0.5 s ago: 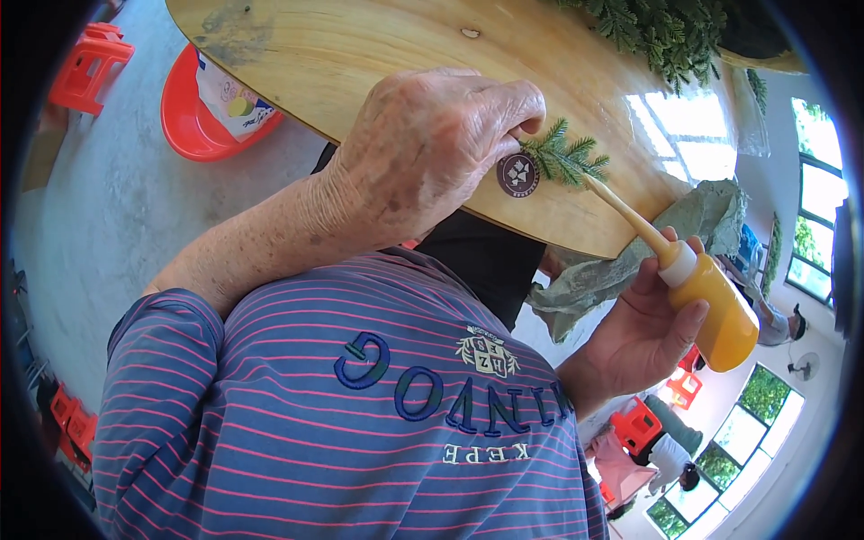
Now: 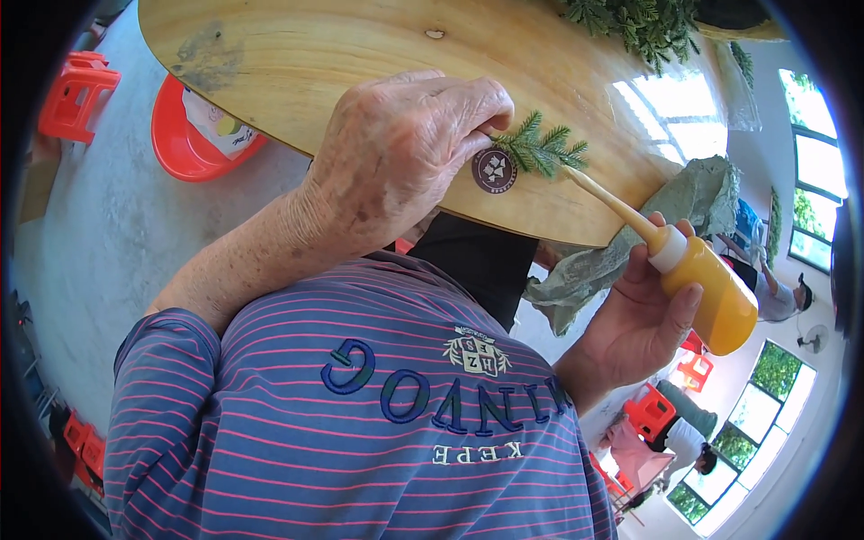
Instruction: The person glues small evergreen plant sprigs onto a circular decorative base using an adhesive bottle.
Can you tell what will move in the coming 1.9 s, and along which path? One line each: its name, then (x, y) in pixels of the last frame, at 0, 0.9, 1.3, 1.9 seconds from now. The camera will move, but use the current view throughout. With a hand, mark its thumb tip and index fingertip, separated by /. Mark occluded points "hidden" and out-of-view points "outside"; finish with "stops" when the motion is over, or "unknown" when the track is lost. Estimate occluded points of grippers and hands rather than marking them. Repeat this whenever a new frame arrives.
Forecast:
small green evergreen sprig: (540, 146) (557, 152) (558, 154) (561, 158)
left hand: (474, 133)/(487, 116) (491, 137)/(510, 123) unknown

